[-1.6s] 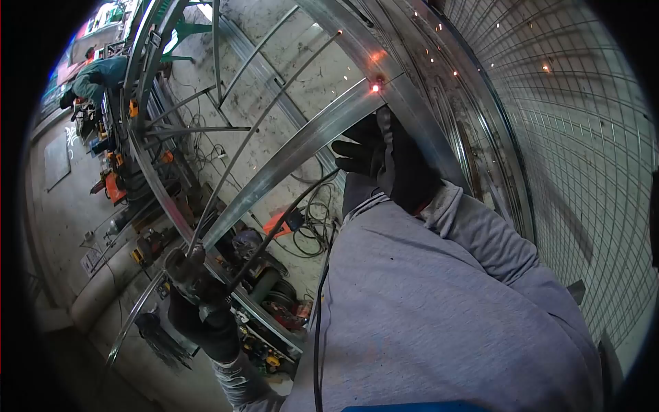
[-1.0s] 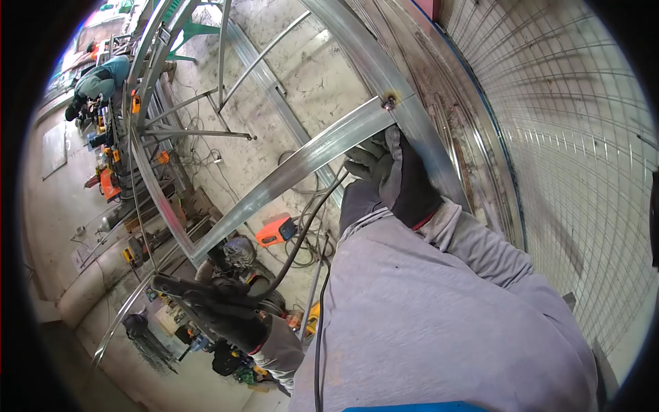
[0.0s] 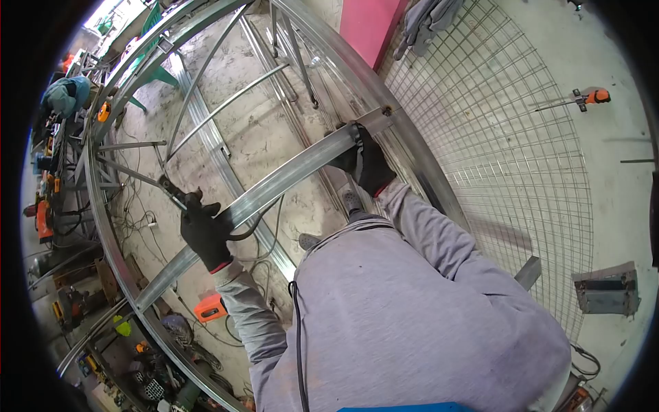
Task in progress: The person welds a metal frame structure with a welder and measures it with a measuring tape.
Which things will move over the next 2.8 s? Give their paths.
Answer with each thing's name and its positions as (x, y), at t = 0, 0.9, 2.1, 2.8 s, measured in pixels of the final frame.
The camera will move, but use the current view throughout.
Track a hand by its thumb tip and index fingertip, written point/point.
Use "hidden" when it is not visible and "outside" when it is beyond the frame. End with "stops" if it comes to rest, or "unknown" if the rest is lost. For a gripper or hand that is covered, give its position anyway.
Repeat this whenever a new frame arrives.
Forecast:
welding electrode holder with black cable: (175, 193) (193, 181) (171, 389) (179, 375)
left hand: (208, 199)/(199, 194) (209, 197)/(206, 201) (167, 388)/(169, 382) (172, 373)/(180, 376)
right hand: (357, 126)/(341, 127) (274, 197)/(267, 180) (280, 187)/(260, 175) (275, 197)/(259, 182)

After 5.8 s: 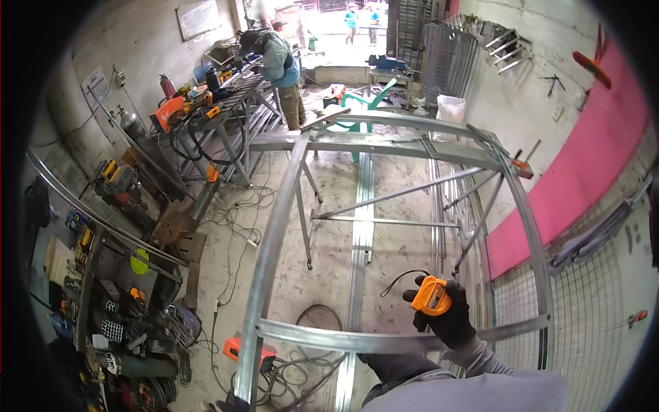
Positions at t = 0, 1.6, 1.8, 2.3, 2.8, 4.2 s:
orange tape measure: (431, 296) (420, 370) (431, 365) (483, 351) (557, 350) (558, 314)
left hand: (219, 406)/(200, 405) (454, 382)/(453, 369) (472, 374)/(468, 364) (532, 352)/(525, 346) (483, 374)/(469, 358) (370, 329)/(382, 326)
right hand: (452, 281)/(420, 281) (448, 407)/(449, 376) (469, 396)/(472, 365) (532, 375)/(544, 330) (569, 347)/(563, 344) (564, 316)/(559, 316)

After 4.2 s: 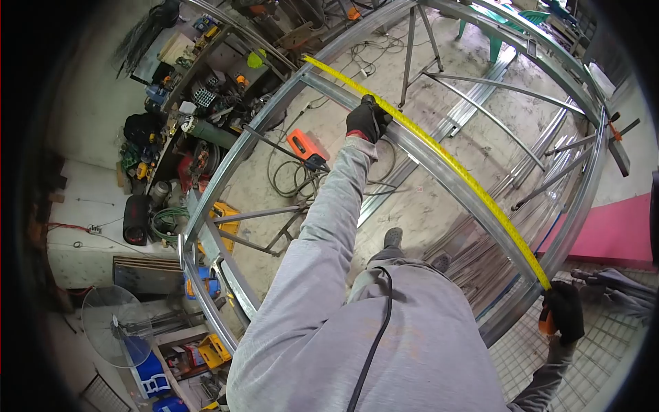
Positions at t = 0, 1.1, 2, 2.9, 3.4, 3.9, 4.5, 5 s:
orange tape measure: (549, 319) (555, 306) (548, 319) (544, 320) (553, 314) (557, 312) (553, 313) (546, 314)
left hand: (368, 95)/(382, 105) (425, 128)/(423, 133) (471, 183)/(476, 180) (462, 175)/(467, 173) (468, 178)/(468, 176) (470, 179)/(470, 178) (463, 179)/(468, 178) (464, 176)/(471, 174)
right hand: (552, 295)/(549, 291) (553, 297)/(552, 291) (552, 296)/(553, 284) (550, 297)/(552, 284) (551, 295)/(551, 291) (557, 290)/(557, 280) (547, 302)/(547, 292) (553, 294)/(554, 283)

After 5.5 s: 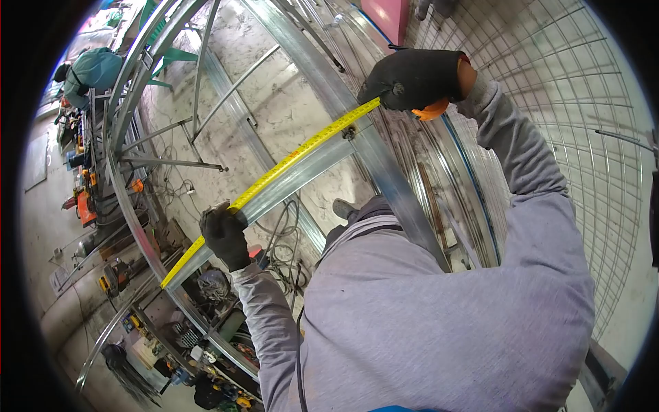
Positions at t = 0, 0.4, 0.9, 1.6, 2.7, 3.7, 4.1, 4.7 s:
orange tape measure: (430, 107) (425, 120) (384, 218) (296, 221) (199, 213) stops
left hand: (224, 218)/(225, 205) (230, 220)/(230, 218) (243, 218)/(236, 213) (257, 224)/(266, 185) (200, 216)/(196, 206) (195, 218)/(195, 205) stops
right hand: (387, 102)/(368, 96) (395, 116)/(382, 109) (356, 203)/(346, 195) (271, 192)/(249, 145) (291, 210)/(266, 169) (321, 217)/(303, 169) (287, 208)/(264, 173) (289, 204)/(279, 176)

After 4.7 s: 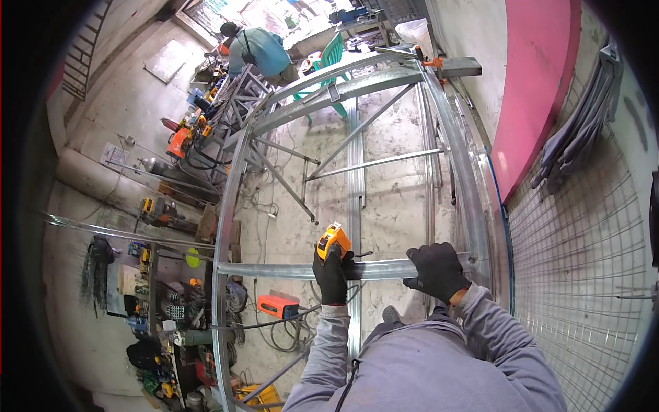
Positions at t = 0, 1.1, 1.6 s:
right hand: (409, 282)/(414, 260) (392, 277)/(392, 263) (390, 265)/(388, 260)

